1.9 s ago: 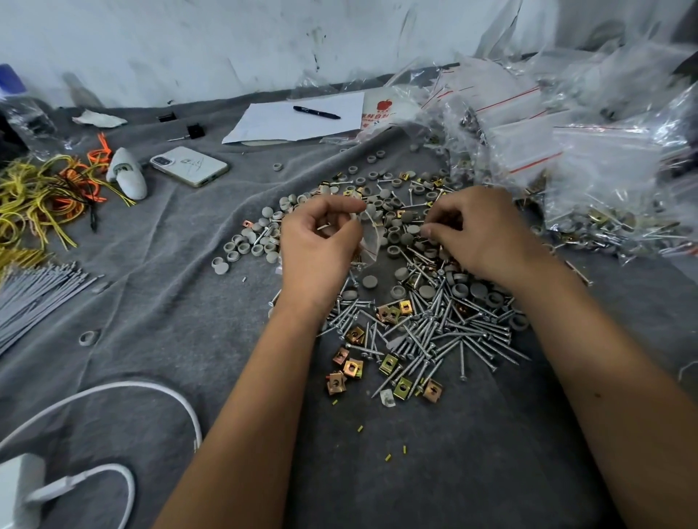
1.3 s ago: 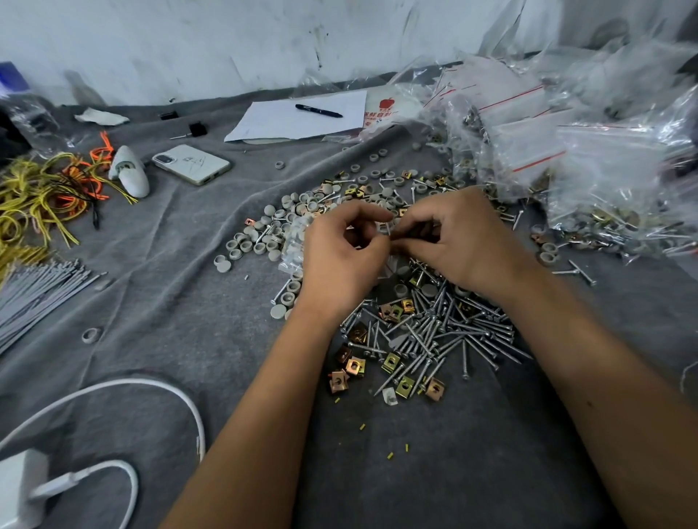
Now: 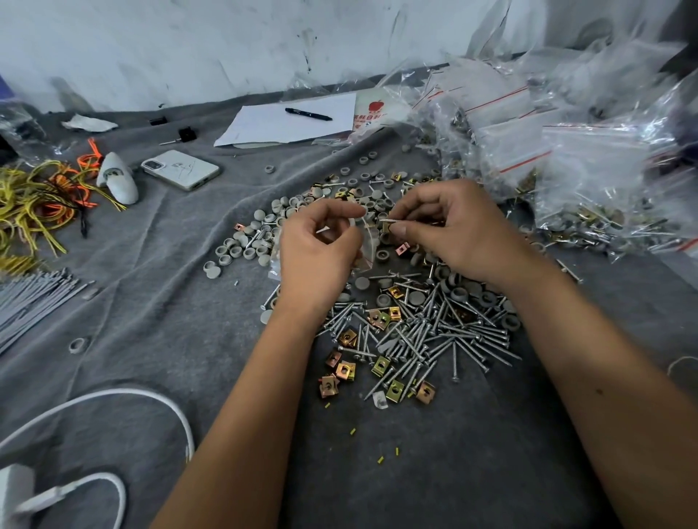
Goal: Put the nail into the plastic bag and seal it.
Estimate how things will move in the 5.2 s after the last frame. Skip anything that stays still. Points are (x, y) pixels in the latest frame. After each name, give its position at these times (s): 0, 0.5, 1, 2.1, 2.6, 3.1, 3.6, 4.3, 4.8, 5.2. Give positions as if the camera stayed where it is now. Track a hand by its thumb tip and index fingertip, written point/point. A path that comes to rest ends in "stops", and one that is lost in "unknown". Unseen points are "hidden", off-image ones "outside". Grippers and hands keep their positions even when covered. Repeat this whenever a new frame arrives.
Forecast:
clear zip bag with nails and brass clips: (364, 244) (281, 251) (348, 236) (356, 234) (361, 237) (282, 252) (288, 252) (352, 209) (358, 195) (406, 209)
silver nail: (387, 221) (370, 220) hidden hidden hidden hidden hidden hidden hidden hidden
silver nail: hidden hidden (386, 213) (405, 206) hidden hidden hidden hidden hidden hidden
silver nail: hidden hidden hidden hidden (429, 261) (400, 247) (382, 235) hidden hidden hidden
left hand: (353, 233)/(364, 214) (359, 237)/(369, 214) (336, 223)/(342, 198) (342, 231)/(352, 206) (347, 233)/(357, 210) (364, 240)/(373, 220) (381, 245)/(384, 217) (343, 208)/(339, 185) (290, 184)/(311, 180) (381, 220)/(389, 212)
right hand: (391, 230)/(389, 219) (381, 224)/(375, 220) (393, 210)/(391, 207) (418, 209)/(413, 204) (424, 254)/(434, 248) (406, 243)/(403, 241) (389, 243)/(383, 232) (363, 237)/(365, 230) (412, 155)/(407, 158) (436, 113)/(434, 110)

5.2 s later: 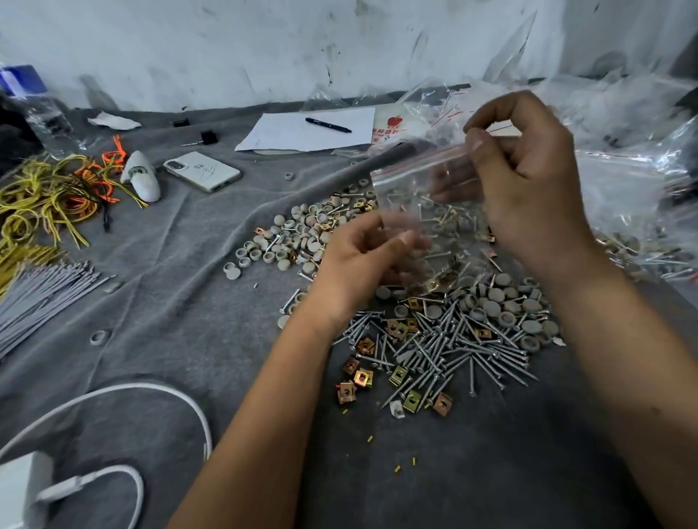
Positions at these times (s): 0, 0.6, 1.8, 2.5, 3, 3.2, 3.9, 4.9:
clear zip bag with nails and brass clips: (431, 224) (411, 266) (412, 286) (413, 287) (417, 278) (423, 271) (426, 265) (421, 276)
left hand: (405, 233)/(412, 226) (383, 222)/(383, 229) (400, 247)/(393, 250) (399, 244)/(395, 249) (394, 241)/(398, 248) (389, 235)/(388, 244) (382, 231)/(381, 240) (392, 240)/(389, 248)
right hand: (467, 135)/(465, 132) (423, 227)/(419, 236) (406, 239)/(408, 237) (407, 237)/(407, 231) (423, 222)/(425, 223) (440, 208)/(438, 212) (452, 199)/(452, 203) (425, 217)/(427, 220)

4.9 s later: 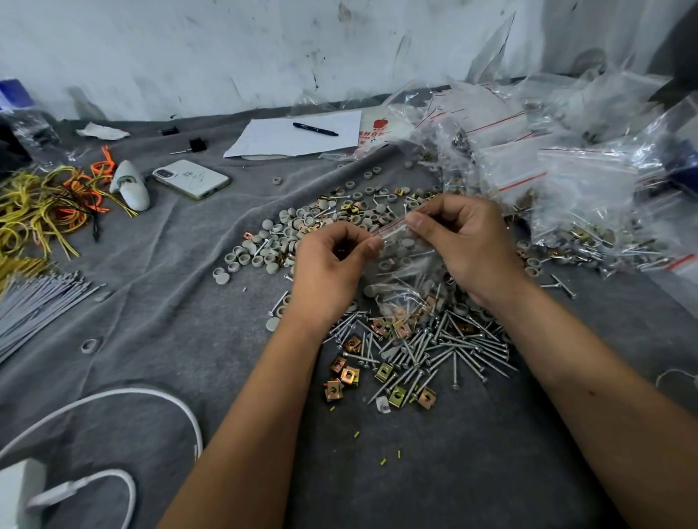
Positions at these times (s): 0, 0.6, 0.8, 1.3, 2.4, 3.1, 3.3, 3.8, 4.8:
clear zip bag with nails and brass clips: (405, 275) (400, 282) (397, 278) (399, 284) (379, 284) (371, 266) (363, 264) (514, 156) (583, 195)
left hand: (375, 241)/(374, 248) (380, 243)/(378, 248) (371, 241)/(370, 246) (381, 244)/(379, 246) (358, 219)/(357, 237) (330, 204)/(323, 258) (294, 192)/(303, 264) (476, 177)/(446, 173) outside/(694, 227)
right hand: (406, 217)/(407, 220) (393, 228)/(395, 226) (396, 227)/(394, 223) (393, 236)/(389, 230) (383, 252)/(384, 255) (393, 234)/(392, 251) (391, 236)/(390, 254) (569, 149)/(549, 161) outside

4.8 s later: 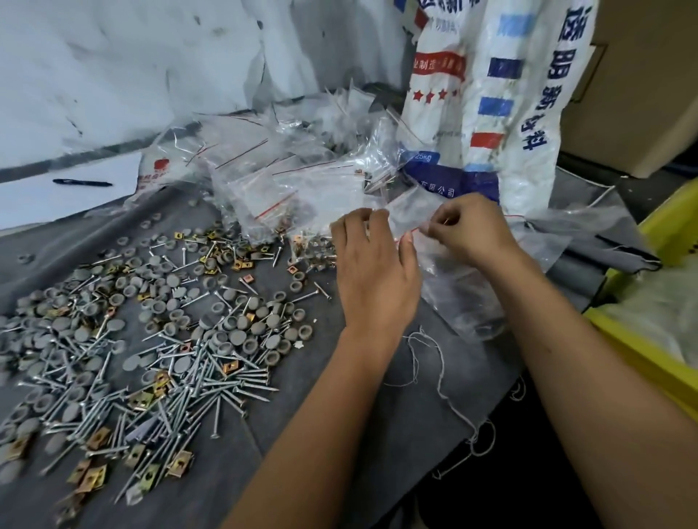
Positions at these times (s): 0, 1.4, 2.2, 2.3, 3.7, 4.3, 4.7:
clear zip bag with red stripe: (438, 249) (32, 319) (68, 293) (72, 305) (26, 328) (34, 322) (73, 325)
silver nail: hidden hidden hidden hidden (74, 404) (92, 330) (82, 335)
left hand: (404, 234)/(383, 220) outside (63, 324)/(71, 349) (47, 321)/(54, 357) (16, 337)/(15, 345) (67, 339)/(74, 342) (68, 330)/(65, 334)
right hand: (419, 226)/(429, 233) (76, 269)/(83, 275) (85, 307)/(89, 319) (96, 306)/(102, 325) (85, 408)/(80, 399) (107, 324)/(98, 318) (85, 335)/(84, 322)

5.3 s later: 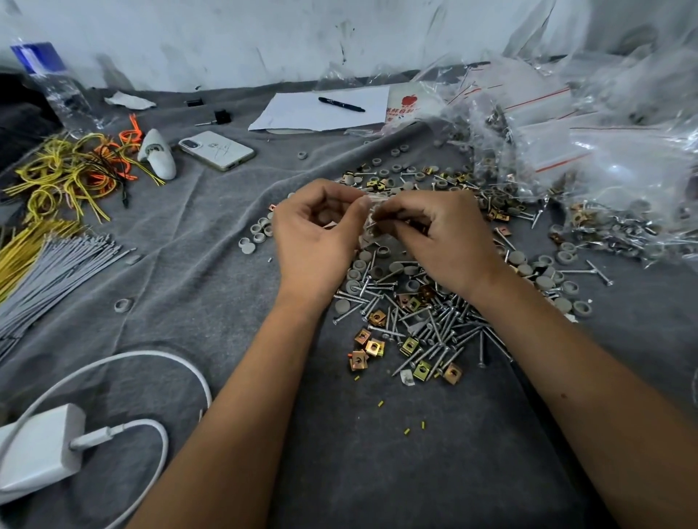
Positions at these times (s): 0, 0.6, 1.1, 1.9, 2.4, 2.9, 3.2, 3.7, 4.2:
clear zip bag with red stripe: (370, 216) (343, 200) (362, 214) (367, 211) (364, 211) (365, 213) (374, 217) (380, 217) (360, 213)
silver nail: hidden hidden hidden hidden hidden (371, 275) (381, 221) hidden hidden
left hand: (364, 202)/(363, 206) (323, 195)/(324, 197) (344, 214)/(351, 209) (347, 210)/(353, 204) (345, 209)/(352, 203) (346, 211)/(351, 205) (357, 218)/(362, 210) (366, 217)/(371, 211) (343, 208)/(349, 201)
right hand: (385, 224)/(376, 211) (388, 229)/(384, 215) (398, 231)/(396, 224) (380, 254)/(388, 244) (377, 269)/(386, 267) (375, 278)/(376, 275) (393, 224)/(389, 219) (383, 228)/(388, 216) (384, 273)/(383, 260)

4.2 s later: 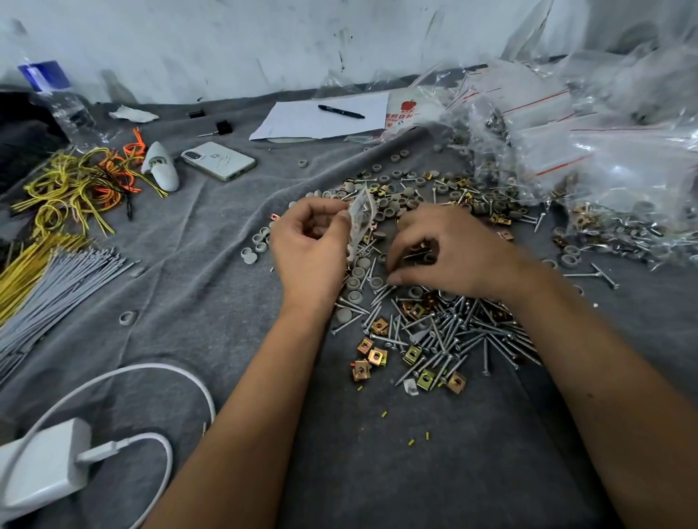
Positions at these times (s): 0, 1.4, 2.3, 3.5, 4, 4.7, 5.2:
clear zip bag with red stripe: (360, 221) (383, 219) (360, 219) (372, 219) (354, 215) (299, 208) (380, 230)
silver nail: (383, 289) (381, 233) hidden hidden hidden hidden hidden
silver nail: hidden hidden hidden hidden hidden (382, 236) (387, 212)
left hand: (343, 217)/(348, 210) (369, 223)/(372, 219) (343, 217)/(348, 211) (357, 218)/(359, 210) (336, 213)/(339, 207) (286, 195)/(281, 186) (374, 228)/(366, 223)
right hand: (385, 281)/(384, 268) (387, 236)/(384, 222) (396, 233)/(392, 228) (392, 223)/(394, 216) (384, 270)/(381, 260) (392, 232)/(388, 220) (394, 214)/(398, 209)

